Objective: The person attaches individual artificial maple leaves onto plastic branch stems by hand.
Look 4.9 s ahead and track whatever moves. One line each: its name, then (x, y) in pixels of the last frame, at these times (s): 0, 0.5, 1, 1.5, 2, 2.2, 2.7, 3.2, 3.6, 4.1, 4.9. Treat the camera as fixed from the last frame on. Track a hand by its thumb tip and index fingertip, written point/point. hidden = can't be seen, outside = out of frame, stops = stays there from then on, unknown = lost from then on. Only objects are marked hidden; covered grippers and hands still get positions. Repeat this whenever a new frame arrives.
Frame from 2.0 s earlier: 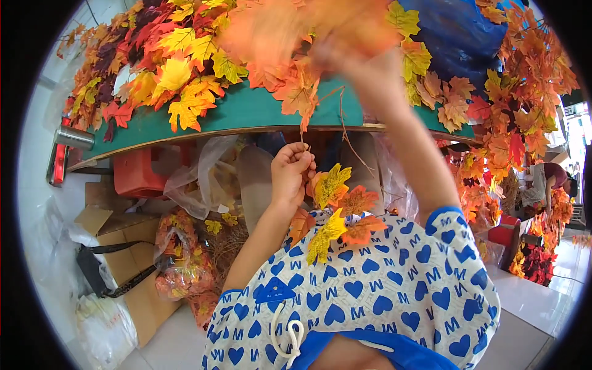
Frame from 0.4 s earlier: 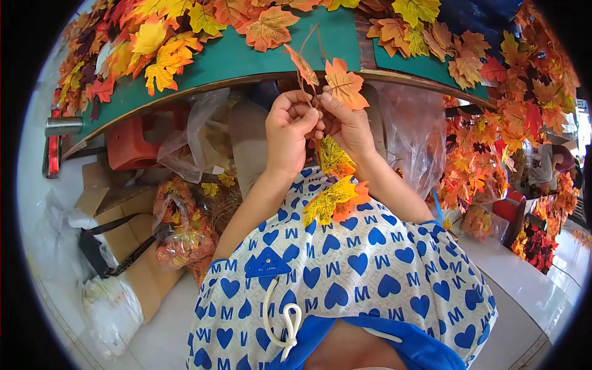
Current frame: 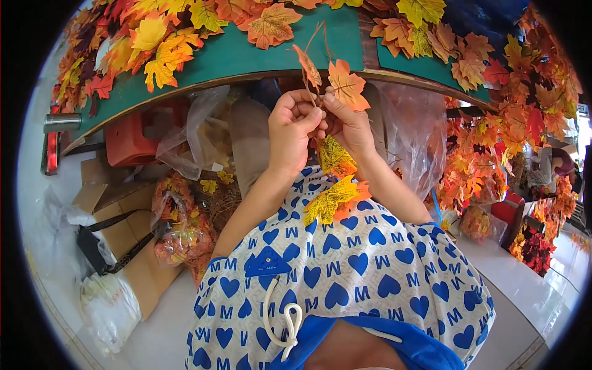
brown branch stem with maple leaves: (331, 157) (335, 149) (335, 145) (340, 137) (310, 140) (303, 140) (291, 145) (314, 136) (310, 132) (297, 139) (298, 140)
orange maple leaf pair: (331, 79) (345, 86) (332, 100) (333, 129) (304, 136) (293, 139) (282, 151) (310, 131) (299, 129) (293, 140) (295, 139)
left hand: (319, 108)/(314, 96) (323, 112)/(320, 98) (304, 104)/(308, 94) (314, 106)/(316, 88) (278, 97)/(284, 88) (269, 107)/(277, 97) (258, 138)/(259, 127) (285, 115)/(290, 103) (280, 125)/(283, 110) (268, 132)/(270, 120) (273, 131)/(277, 124)
right hand: (329, 95)/(327, 90) (331, 105)/(333, 92) (325, 118)/(321, 103) (332, 122)/(329, 112) (317, 142)/(288, 129) (321, 146)/(288, 137) (396, 35)/(388, 17) (368, 45)/(355, 35) outside (165, 331)/(165, 330) (184, 26)/(194, 13)

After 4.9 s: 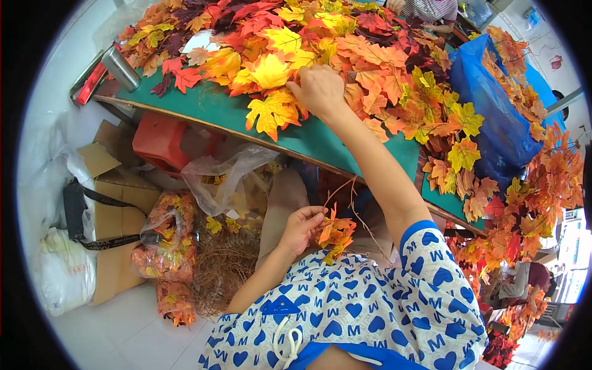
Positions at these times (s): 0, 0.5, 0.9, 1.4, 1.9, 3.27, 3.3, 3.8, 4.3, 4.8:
brown branch stem with maple leaves: (337, 229) (339, 232) (336, 211) (338, 213) (329, 207) (353, 250) (353, 250) (354, 251) (352, 249) (348, 250)
orange maple leaf pair: (335, 228) (337, 228) (335, 193) (337, 194) (345, 190) hidden hidden hidden hidden hidden
yellow red-tipped maple leaf pair: hidden hidden hidden hidden (374, 177) (380, 194) (380, 194) (381, 195) (368, 209) (364, 227)
left hand: (321, 214)/(324, 209) (325, 218)/(328, 212) (332, 204)/(335, 196) (332, 206)/(342, 200) (346, 210)/(362, 203) (364, 215)/(367, 216) (365, 214)/(368, 216) (368, 215)/(370, 214) (357, 215)/(357, 211) (354, 215)/(361, 213)
right hand: (293, 85)/(305, 80) (325, 55)/(323, 52) (345, 43)/(347, 42) (404, 36)/(402, 38) (375, 189)/(374, 184) (380, 207)/(377, 202) (380, 207)/(377, 202) (380, 208)/(378, 202) (368, 213)/(369, 207) (359, 232)/(358, 224)

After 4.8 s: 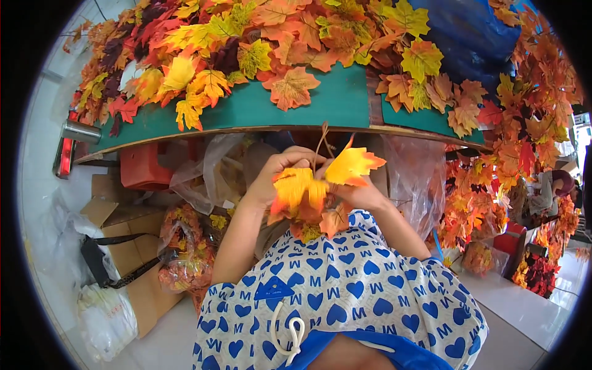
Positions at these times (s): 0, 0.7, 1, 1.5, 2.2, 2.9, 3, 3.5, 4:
brown branch stem with maple leaves: (316, 208) (281, 196) (309, 209) (310, 201) (319, 201) (317, 196) (323, 192) (339, 197) (341, 194)
yellow red-tipped maple leaf pair: (326, 178) (276, 172) (319, 209) (314, 201) (325, 200) (330, 191) (342, 187) (355, 166) (347, 182)
small tan-orange maple leaf pair: hidden (472, 93) (472, 93) (472, 93) (469, 90) (460, 84) (472, 77) (372, 143) (341, 139)
left hand: (308, 169)/(317, 163) (256, 175)/(250, 168) (307, 191)/(308, 185) (299, 189)/(304, 172) (312, 188)/(317, 169) (316, 179)/(318, 163) (324, 174)/(325, 157) (343, 160)/(337, 141) (341, 159)/(334, 141)
right hand: (323, 185)/(319, 176) (378, 136)/(376, 130) (399, 71)/(402, 63) (457, 98)/(457, 89) (462, 95)/(458, 84) (474, 88)/(469, 82) (480, 86)/(477, 79) (372, 141)/(375, 134) (354, 150)/(352, 145)

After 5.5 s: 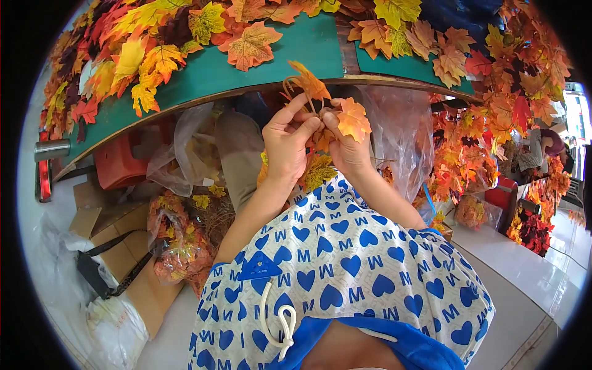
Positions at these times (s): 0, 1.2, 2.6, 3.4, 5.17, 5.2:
brown branch stem with maple leaves: (316, 153) (305, 140) (296, 142) (302, 122) (308, 147) (308, 149)
small tan-orange maple leaf pair: (331, 102) (325, 127) (300, 137) (306, 111) hidden hidden
veined salmon-orange maple leaf pair: (251, 44) (251, 44) (250, 19) (299, 21) (302, 112) (300, 115)
left hand: (317, 120)/(307, 94) (309, 134)/(303, 98) (270, 140)/(272, 136) (279, 119)/(278, 114) (289, 138)/(285, 127) (290, 139)/(285, 127)
right hand: (327, 116)/(333, 100) (356, 99)/(351, 85) (285, 1)/outside (304, 36)/(304, 31) (298, 132)/(303, 110) (298, 134)/(303, 108)

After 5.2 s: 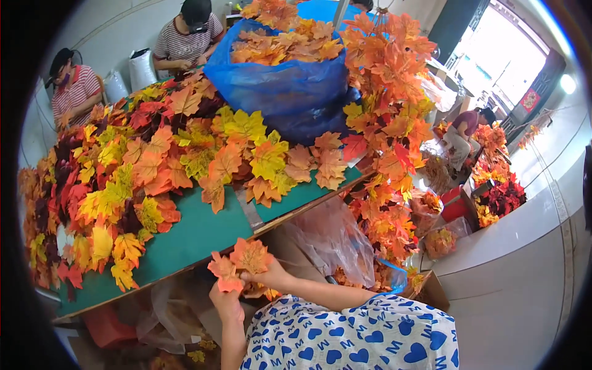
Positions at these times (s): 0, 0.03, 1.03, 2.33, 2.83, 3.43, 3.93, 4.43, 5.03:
brown branch stem with maple leaves: (257, 285) (258, 287) (257, 287) (239, 284) (241, 284) (243, 284) stops
veined salmon-orange maple leaf pair: (240, 263) (240, 265) (251, 265) (247, 296) (247, 295) (250, 294) (252, 294) stops
red and burgundy maple leaf pair: hidden hidden hidden hidden hidden hidden hidden (110, 141) (140, 157)
left hand: (241, 283)/(234, 277) (241, 284)/(235, 277) (233, 269)/(233, 269) (232, 282)/(239, 280) (232, 283)/(238, 281) (238, 285)/(240, 278) (241, 284)/(243, 277) stops
right hand: (244, 278)/(241, 260) (245, 279)/(241, 259) (250, 282)/(248, 270) (136, 199)/(126, 198) (140, 143)/(136, 137) (155, 186)/(145, 182) (134, 194)/(130, 192) (119, 137)/(114, 131) (157, 103)/(155, 105)

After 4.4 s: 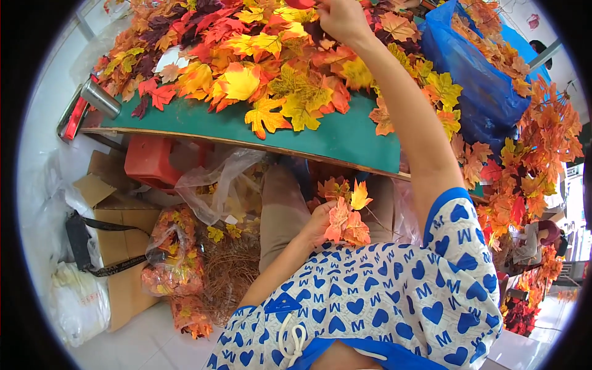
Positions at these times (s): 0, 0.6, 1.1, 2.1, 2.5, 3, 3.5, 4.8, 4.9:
brown branch stem with maple leaves: (346, 211) (348, 211) (364, 198) (374, 213) (372, 212) (371, 214) (361, 223) (367, 218) (369, 220)
veined salmon-orange maple leaf pair: (346, 224) (348, 223) (381, 216) hidden hidden hidden hidden (376, 224) (379, 224)
red and burgundy maple leaf pair: (303, 5) (324, 39) (407, 175) (395, 183) (391, 186) (386, 196) (373, 201) (348, 234) (352, 237)
yellow-green maple leaf pair: (448, 122) (448, 122) (448, 122) (448, 122) (448, 122) (448, 122) (448, 122) (498, 140) (503, 143)
left hand: (342, 209)/(349, 204) (344, 206)/(351, 202) (376, 201)/(376, 189) (384, 203)/(383, 193) (382, 205)/(379, 182) (374, 208)/(370, 182) (360, 198)/(363, 188) (357, 199)/(357, 192) (358, 200)/(357, 192)
right hand: (318, 8)/(314, 0) (375, 10)/(371, 10) (395, 193)/(392, 187) (393, 197)/(390, 193) (388, 202)/(389, 197) (380, 209)/(381, 207) (370, 213)/(372, 207) (469, 109)/(471, 106) (470, 126)/(468, 123)

